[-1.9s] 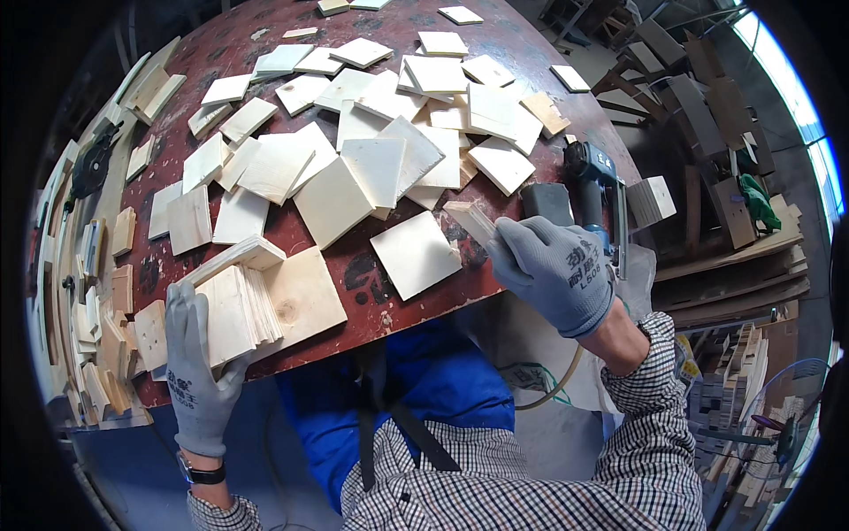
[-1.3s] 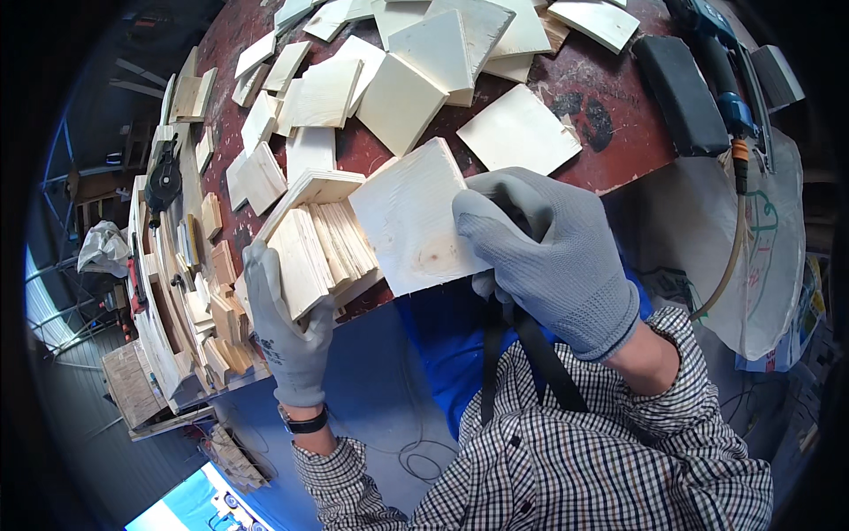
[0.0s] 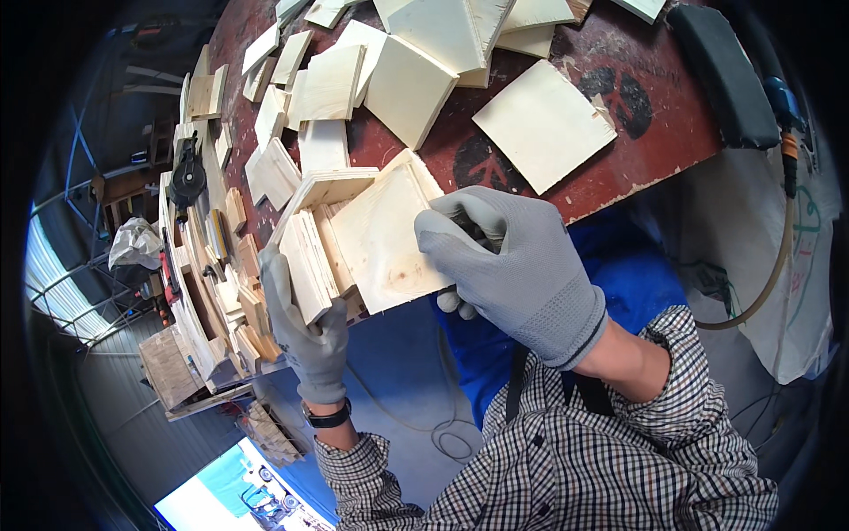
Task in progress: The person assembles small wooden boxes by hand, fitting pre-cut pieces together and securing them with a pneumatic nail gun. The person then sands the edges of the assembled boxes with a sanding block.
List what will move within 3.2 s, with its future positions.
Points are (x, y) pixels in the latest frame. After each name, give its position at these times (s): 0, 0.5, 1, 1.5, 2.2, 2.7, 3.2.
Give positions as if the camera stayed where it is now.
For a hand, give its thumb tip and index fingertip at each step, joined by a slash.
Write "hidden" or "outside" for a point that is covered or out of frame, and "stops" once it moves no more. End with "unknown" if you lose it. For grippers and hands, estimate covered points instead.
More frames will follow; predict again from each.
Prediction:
stack of plywood squares: (312, 263) (310, 265) (320, 258) (310, 258) (280, 274) (280, 264) (337, 252)
plywood square with reddish stain: (390, 239) (364, 244) (343, 241) (340, 253) (288, 263) (288, 252) hidden
plywood square with small knots: hidden hidden hidden hidden (324, 253) (321, 251) (542, 114)
open wooden box assembly: (332, 212) (336, 208) (342, 198) (341, 197) (342, 205) (347, 196) (358, 226)
left hand: (343, 295)/(276, 257) (339, 299)/(276, 256) (349, 292)/(283, 255) (350, 283)/(269, 256) (317, 292)/(295, 288) (325, 289)/(289, 281) (363, 287)/(292, 237)
right hand: (421, 252)/(423, 236) (398, 219)/(422, 263) (355, 236)/(388, 265) (368, 267)/(350, 210) (363, 295)/(330, 230) (341, 268)/(334, 241) (587, 129)/(582, 78)

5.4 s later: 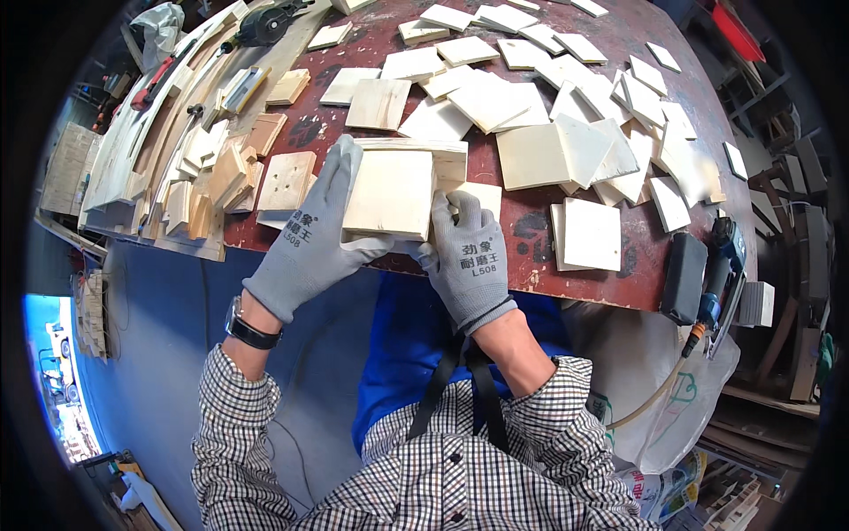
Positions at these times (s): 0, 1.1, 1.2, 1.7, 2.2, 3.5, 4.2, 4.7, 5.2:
open wooden box assembly: (431, 179) (407, 184) (411, 182) (412, 186) (407, 183) (404, 186) (406, 189) (405, 215) (396, 212)
left hand: (388, 241)/(354, 145) (393, 238)/(355, 204) (393, 237)/(358, 208) (402, 239)/(362, 195) (393, 228)/(363, 202) (385, 226)/(356, 208) (396, 241)/(358, 205) (385, 227)/(354, 196) (359, 228)/(357, 204)
right hand: (425, 244)/(440, 193) (419, 241)/(422, 170) (417, 242)/(438, 160) (421, 241)/(458, 175) (413, 256)/(451, 174) (432, 244)/(442, 176) (429, 232)/(443, 172) (448, 227)/(456, 167) (443, 231)/(450, 170)

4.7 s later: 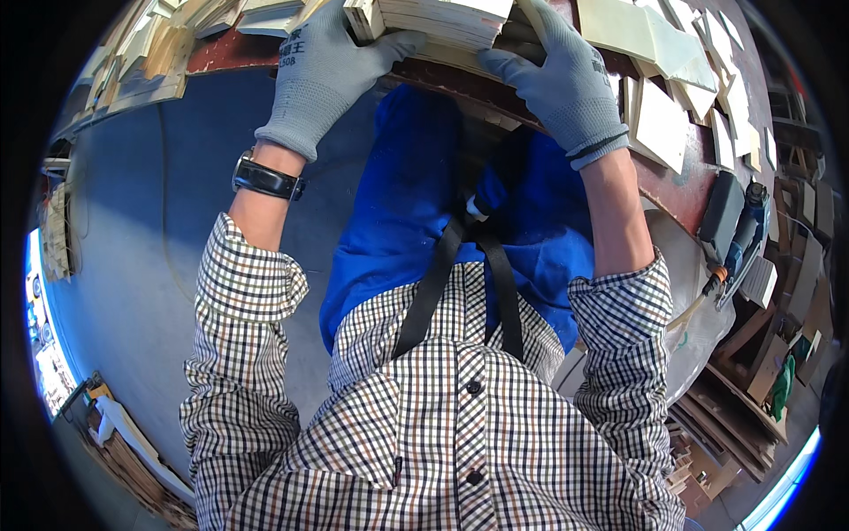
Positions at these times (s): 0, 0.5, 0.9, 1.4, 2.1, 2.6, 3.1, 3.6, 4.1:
stack of plywood squares: (444, 19) (422, 17) outside outside outside outside outside outside outside
open wooden box assembly: (451, 33) (437, 32) (431, 5) outside outside outside outside outside (326, 26)
left hand: (421, 40)/(385, 3) (375, 48)/(380, 20) (371, 48)/(364, 37) (326, 63)/(309, 36) (354, 55)/(345, 31) (362, 53)/(341, 18) (354, 53)/(332, 8) (298, 57)/(287, 24) (251, 89)/(211, 64)
right hand: (505, 61)/(532, 2) (499, 62)/(523, 2) (475, 53)/outside (454, 58)/outside (444, 53)/(496, 5) (430, 41)/outside (463, 33)/(561, 25) (481, 50)/(504, 64) (430, 70)/(480, 62)

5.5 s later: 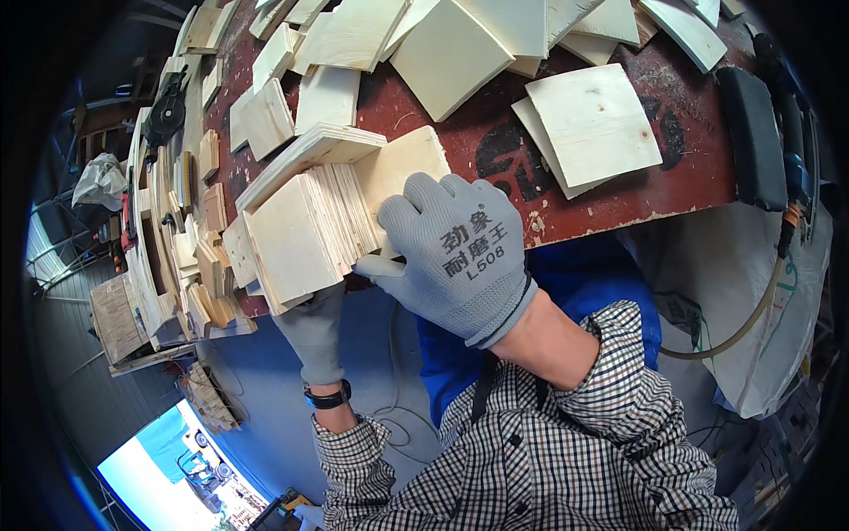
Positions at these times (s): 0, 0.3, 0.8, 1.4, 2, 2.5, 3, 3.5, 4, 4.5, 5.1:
stack of plywood squares: (312, 228) (299, 227) (301, 220) (301, 216) (735, 102) (661, 124) (661, 109) (659, 118) stops
open wooden box assembly: (338, 186) (334, 188) (352, 184) (353, 177) (349, 202) (350, 201) (346, 203) (343, 199) (340, 203) (343, 198) (347, 193)
left hand: (328, 275)/(296, 256) (331, 267)/(305, 252) (345, 257)/(316, 244) (354, 242)/(327, 236) (356, 252)/(314, 243) (355, 253)/(317, 246) (362, 251)/(318, 240) (374, 249)/(320, 234) (370, 251)/(317, 233) (374, 246)/(315, 227) (364, 239)/(313, 230)
right hand: (371, 263)/(403, 232) (361, 264)/(385, 220) (321, 257)/(360, 203) (290, 234)/(351, 236) (763, 135)/(751, 142) (697, 153)/(676, 152) (707, 120)/(725, 115) (393, 224)/(380, 177) (382, 251)/(370, 174) (391, 234)/(377, 171) (410, 268)/(391, 188)

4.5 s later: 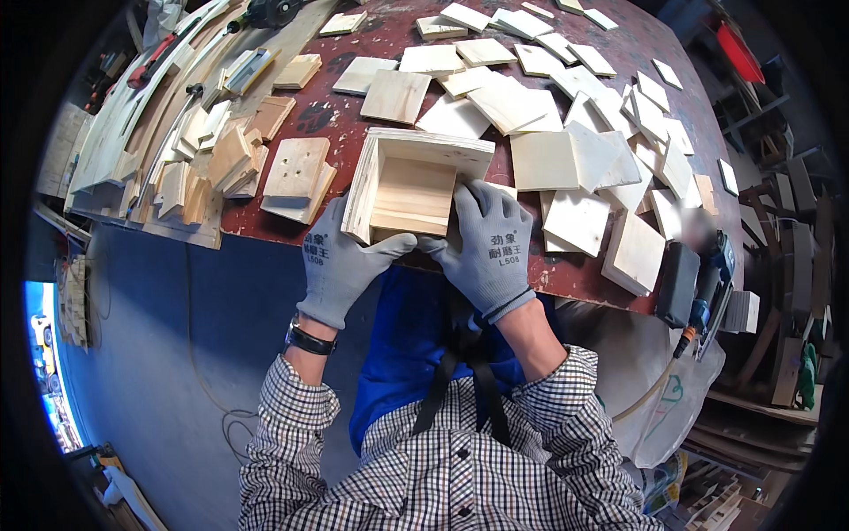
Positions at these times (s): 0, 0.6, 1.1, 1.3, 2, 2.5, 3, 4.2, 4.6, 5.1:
pneumatic nail gun: (712, 279) (712, 279) (709, 278) (700, 265) (764, 348) (574, 242) (506, 204) (507, 149) (506, 153) (461, 177)
left hand: (417, 241)/(370, 196) (406, 232)/(359, 198) (386, 224)/(350, 193) (389, 229)/(348, 197) (417, 234)/(372, 193) (421, 229)/(378, 185) stops
right hand: (426, 241)/(458, 192) (445, 270)/(481, 208) (715, 282)/(717, 292) (690, 259)/(703, 277) (761, 332)/(762, 331) (545, 293)/(546, 286) (490, 235)/(497, 241) (500, 161)/(506, 180) (494, 175)/(506, 186) (455, 214)/(474, 217)

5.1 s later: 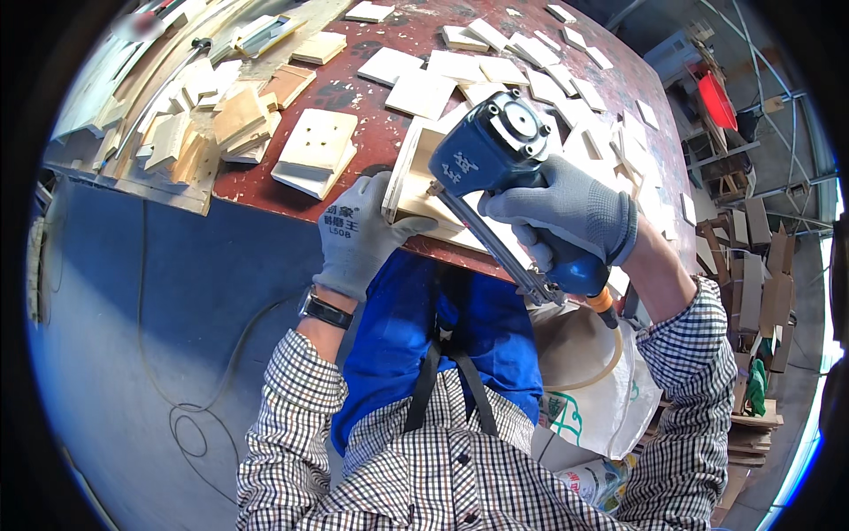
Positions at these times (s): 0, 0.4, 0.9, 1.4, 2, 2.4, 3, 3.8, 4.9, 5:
pneumatic nail gun: (504, 179) (492, 183) (525, 220) (683, 376) (707, 393) (683, 299) (671, 275) (683, 278) stops
open wooden box assembly: (427, 179) (418, 187) (436, 176) (434, 186) (407, 182) (401, 181) (403, 192) (429, 185) stops
left hand: (434, 224)/(397, 177) (437, 228)/(399, 183) (437, 220)/(395, 173) (419, 224)/(370, 171) (381, 210)/(345, 177) (381, 211)/(353, 174) (385, 218)/(353, 185) (414, 227)/(372, 192) stops
right hand: (495, 210)/(501, 216) (485, 220)/(493, 219) (511, 253)/(509, 244) (660, 395)/(658, 386) (695, 390)/(693, 389) (671, 308)/(683, 303) (661, 274)/(674, 277) (432, 233)/(464, 207) (593, 288)/(617, 228) (595, 288)/(618, 229)

